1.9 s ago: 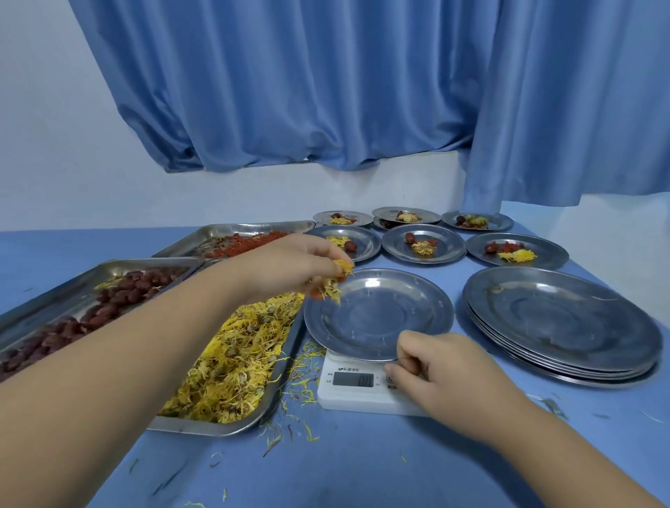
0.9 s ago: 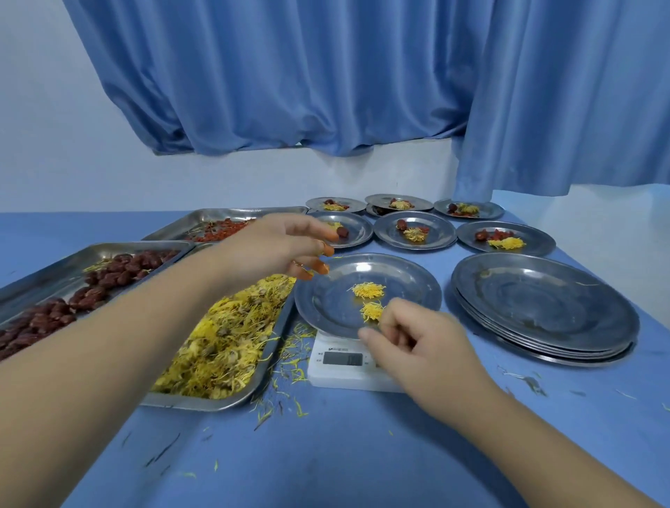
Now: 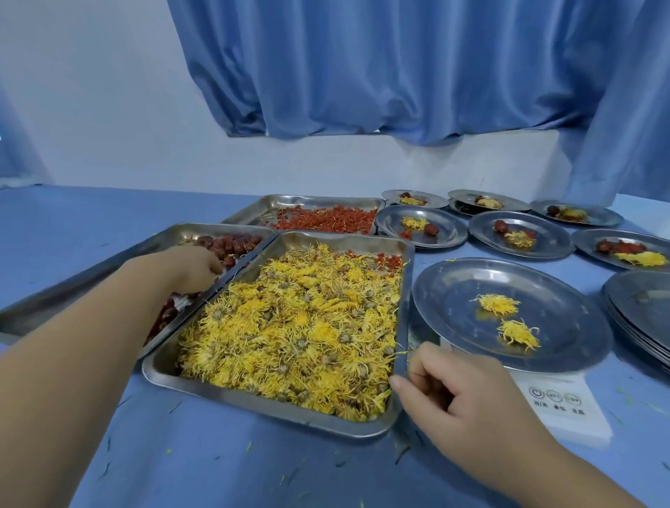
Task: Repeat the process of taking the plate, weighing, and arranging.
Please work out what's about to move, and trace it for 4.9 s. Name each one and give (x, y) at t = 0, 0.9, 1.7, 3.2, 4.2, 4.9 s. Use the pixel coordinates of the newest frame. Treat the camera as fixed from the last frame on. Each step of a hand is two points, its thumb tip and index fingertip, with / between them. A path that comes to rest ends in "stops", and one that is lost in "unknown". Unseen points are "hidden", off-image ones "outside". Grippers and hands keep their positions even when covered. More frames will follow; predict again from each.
dried red date: hidden hidden (467, 310) (480, 315) stops
left hand: (199, 275)/(219, 275) (248, 244)/(254, 247) (477, 306)/(483, 291) (347, 234)/(348, 242) (344, 228)/(348, 232) (346, 216)/(355, 218)
right hand: (391, 385)/(429, 403) (431, 347)/(468, 372) (576, 269)/(597, 310) (472, 223)/(477, 241) (496, 198)/(500, 219) (499, 195)/(502, 215)

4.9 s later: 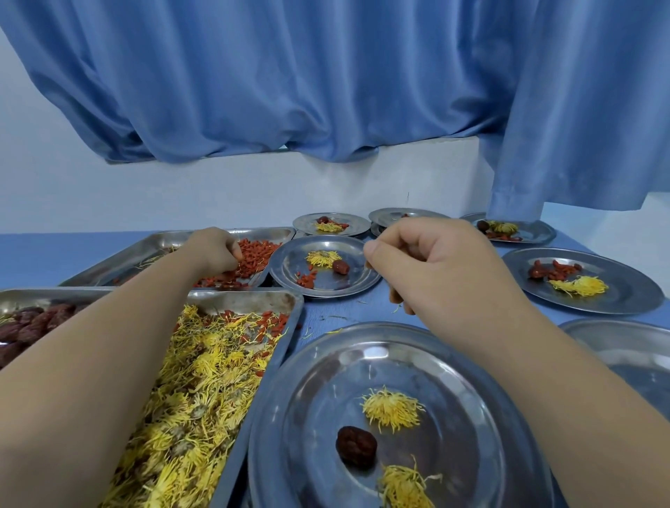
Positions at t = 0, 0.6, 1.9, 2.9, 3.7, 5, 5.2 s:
pinch of red goji berries: hidden (229, 249) (334, 348) (331, 345) (316, 423) stops
left hand: (227, 261)/(237, 263) (229, 262)/(230, 258) (340, 366)/(367, 347) (334, 329)/(352, 321) (352, 374)/(362, 329) (337, 307)/(357, 317) (334, 305)/(356, 320)
right hand: (368, 245)/(375, 276) (376, 233)/(380, 266) (380, 219)/(396, 257) (367, 298)/(377, 315) (360, 309)/(371, 326) (391, 448)/(400, 435) (507, 481)/outside

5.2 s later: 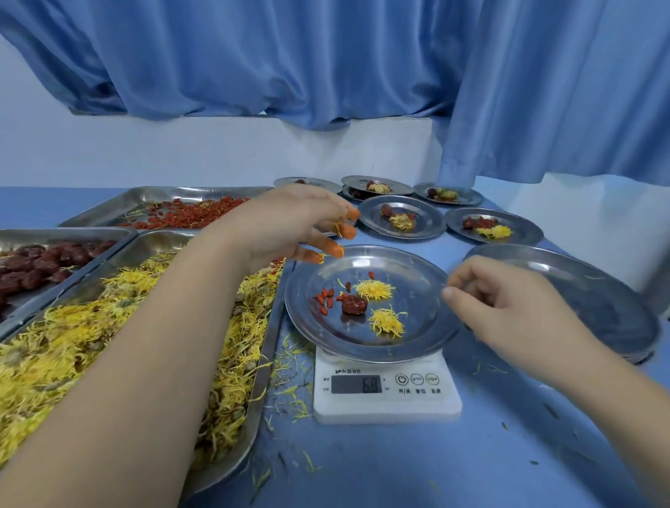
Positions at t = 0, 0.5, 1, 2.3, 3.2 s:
round steel plate: (374, 302) (374, 303) (389, 270) (490, 215) (487, 218)
pair of yellow chrysanthemum flowers: (380, 306) (380, 306) (397, 273) (490, 219) (491, 223)
dried red date: (354, 305) (354, 305) (370, 276) (474, 216) (475, 218)
pinch of red goji berries: (325, 301) (325, 301) (344, 277) (458, 216) (459, 213)
left hand: (347, 210)/(360, 220) (342, 203)/(354, 211) (314, 181)/(331, 169) (373, 191)/(391, 189) (373, 195)/(392, 191)
right hand: (442, 293)/(451, 303) (446, 315)/(457, 316) (461, 268)/(479, 265) (538, 228)/(536, 223) (523, 218)/(527, 222)

